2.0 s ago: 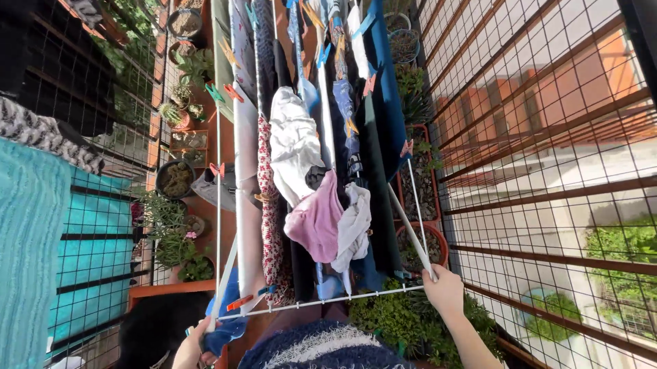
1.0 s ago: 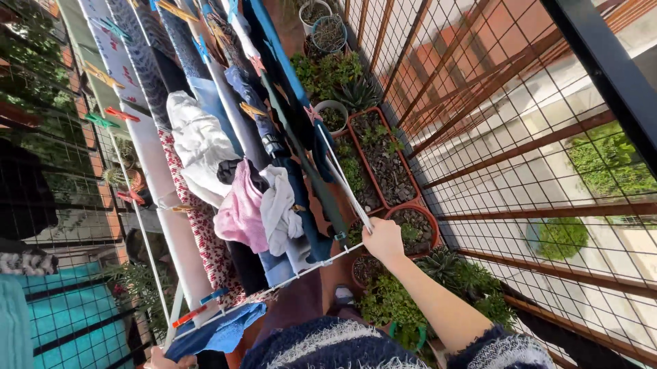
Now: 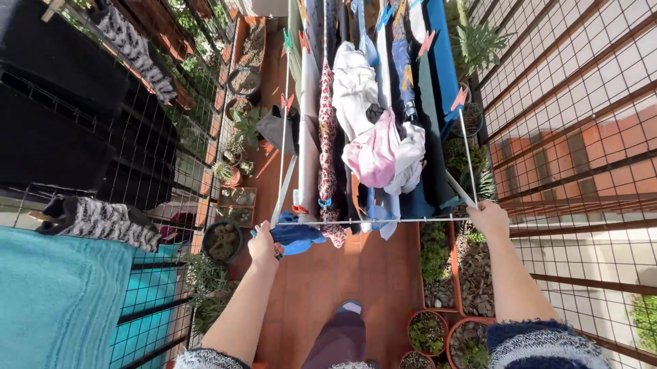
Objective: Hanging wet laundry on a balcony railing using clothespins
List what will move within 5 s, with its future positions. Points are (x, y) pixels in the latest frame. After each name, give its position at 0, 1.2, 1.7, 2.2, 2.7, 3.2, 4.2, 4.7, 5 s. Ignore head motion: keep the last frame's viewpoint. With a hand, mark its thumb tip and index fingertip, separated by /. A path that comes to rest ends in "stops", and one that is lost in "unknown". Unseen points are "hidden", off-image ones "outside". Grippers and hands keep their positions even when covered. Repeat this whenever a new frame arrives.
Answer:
white drying rack with laundry: (368, 90) (467, 176) stops
blue towel: (295, 236) outside outside outside hidden outside outside outside outside
left hand: (265, 223)/(270, 233) outside outside outside unknown
right hand: (464, 208)/(472, 206) outside outside outside unknown

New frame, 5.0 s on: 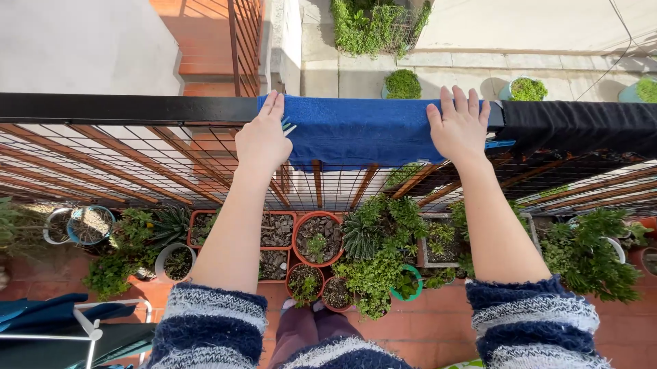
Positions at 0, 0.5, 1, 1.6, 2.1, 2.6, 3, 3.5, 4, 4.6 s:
blue towel: (368, 131) (373, 129) (373, 129) (379, 131) (370, 129) (382, 126) (378, 120) (380, 119) (383, 123) (371, 119)
green clothespin: (287, 127) (359, 224) (453, 194) (472, 97) (471, 105) (284, 79) (284, 83) (277, 86) (253, 145) hidden
blue and white clothespin: (288, 130) (344, 201) (295, 184) (296, 103) (268, 150) (274, 156) (278, 152) (271, 156) (264, 163) hidden
left hand: (275, 144)/(282, 99) (372, 204)/(378, 204) (315, 171)/(314, 182) (300, 100)/(294, 103) (287, 135)/(276, 140) (282, 137)/(277, 134) (281, 136)/(278, 135) (287, 140)/(284, 139) (285, 144)/(274, 146) (253, 147)/(266, 149)
right hand: (427, 105)/(443, 92) (371, 186)/(345, 182) (470, 164)/(453, 159) (462, 98)/(463, 100) (463, 107)/(468, 102) (278, 94)/(277, 99) (264, 87)/(281, 105) (264, 93)/(276, 107) (239, 158)/(236, 149) (241, 182)/(243, 169)

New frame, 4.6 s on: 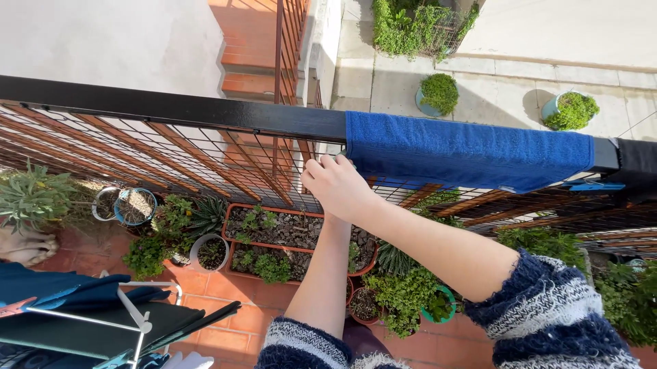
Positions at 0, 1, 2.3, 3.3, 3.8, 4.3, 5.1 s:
blue towel: (467, 151) (478, 154) (452, 152) (509, 159) (522, 163) (524, 165) (466, 141)
blue and white clothespin: hidden (334, 181) (578, 215) (570, 210) (581, 219) (600, 209) (593, 209)
left hand: (326, 164)/(339, 168) (351, 163)/(331, 177) (603, 145)/(589, 141) outside/(597, 157) outside/(611, 147) outside/(615, 134) (557, 170)/(548, 179)
right hand: (306, 197)/(310, 184) (336, 161)/(336, 163) (554, 187)/(559, 183) (543, 182)/(541, 186) (545, 193)/(551, 192) (551, 182)/(557, 200) (542, 188)/(559, 189)

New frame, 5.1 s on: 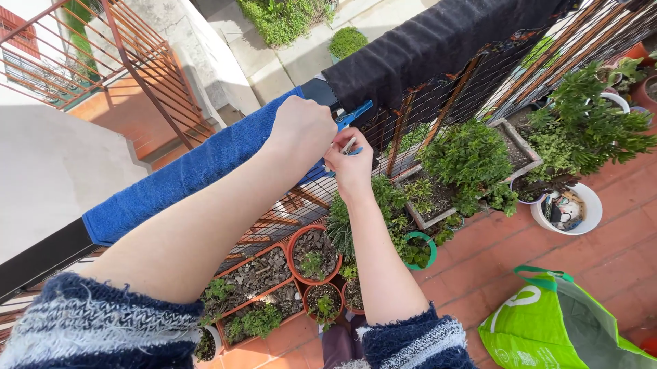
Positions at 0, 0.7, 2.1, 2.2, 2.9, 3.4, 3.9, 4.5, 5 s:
blue towel: (200, 169) (194, 173) (252, 166) stops
pink cloth: hidden hidden hidden hidden outside outside outside outside (407, 368)
blue and white clothespin: (349, 150) (350, 155) (318, 127) stops
left hand: (315, 127)/(312, 141) (311, 119)/(301, 137) (283, 257)/(288, 249) (272, 328)/(276, 329) outside outside outside outside (410, 352)/(397, 331)
right hand: (322, 148)/(332, 141) (353, 150)/(359, 132) (333, 136)/(362, 136) (312, 185)/(330, 184) outside outside outside outside outside

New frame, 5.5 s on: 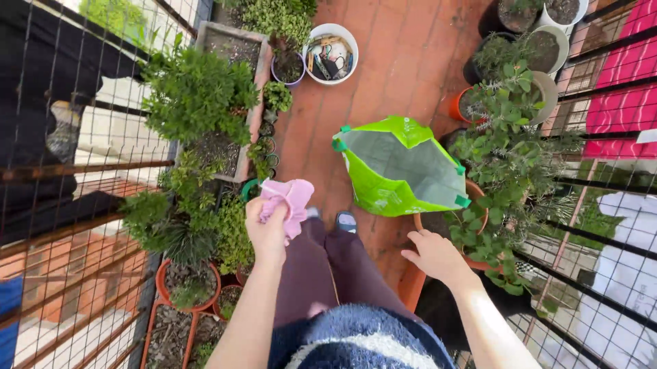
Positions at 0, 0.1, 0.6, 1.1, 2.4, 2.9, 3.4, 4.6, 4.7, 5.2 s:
pink cloth: (287, 203) (301, 167) (328, 111) (323, 114) (321, 123) (310, 78) outside outside outside outside
bunch of wooden and blue clothespins: hidden hidden hidden hidden outside (359, 78) (276, 255) outside outside outside
left hand: (285, 207)/(278, 209) (302, 178)/(294, 177) (329, 123)/(322, 123) (331, 125)/(325, 124) (319, 135)/(318, 131) (318, 98)/(305, 74) (214, 312)/(220, 297) outside outside outside
right hand: (406, 253)/(410, 236) (401, 219)/(404, 211) (347, 91)/(346, 91) (310, 75)/(322, 67) outside (337, 96)/(339, 86) (249, 297)/(211, 266) outside outside outside

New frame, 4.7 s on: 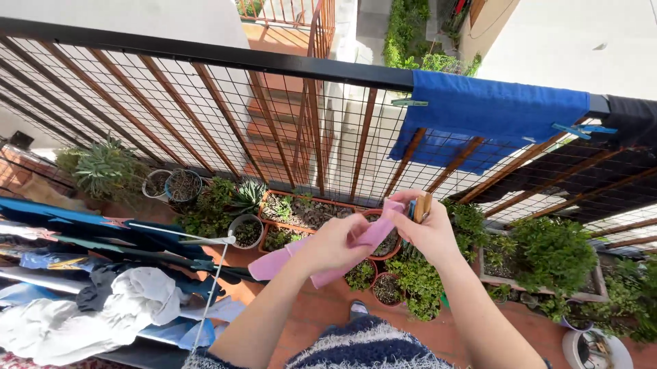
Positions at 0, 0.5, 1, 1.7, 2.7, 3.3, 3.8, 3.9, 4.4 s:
pink cloth: (354, 244) (387, 179) outside (342, 89) (347, 77) (346, 79) (347, 75) (345, 72) (346, 66)
bunch of wooden and blue clothespins: (420, 208) (468, 120) outside (403, 134) (404, 68) (406, 88) (410, 77) (409, 80) (421, 111)
left hand: (371, 248)/(365, 236) (322, 195)/(323, 194) outside (275, 112)/(287, 104) (330, 65)/(328, 48) (356, 79)/(355, 55) (352, 73)/(351, 49) (331, 61)/(330, 43) (340, 61)/(337, 48)
right hand: (391, 213)/(395, 200) (440, 135)/(438, 125) outside (399, 130)/(389, 124) (399, 69)/(404, 71) (399, 91)/(401, 77) (401, 78)/(403, 68) (403, 82)/(403, 70) (411, 101)/(409, 94)

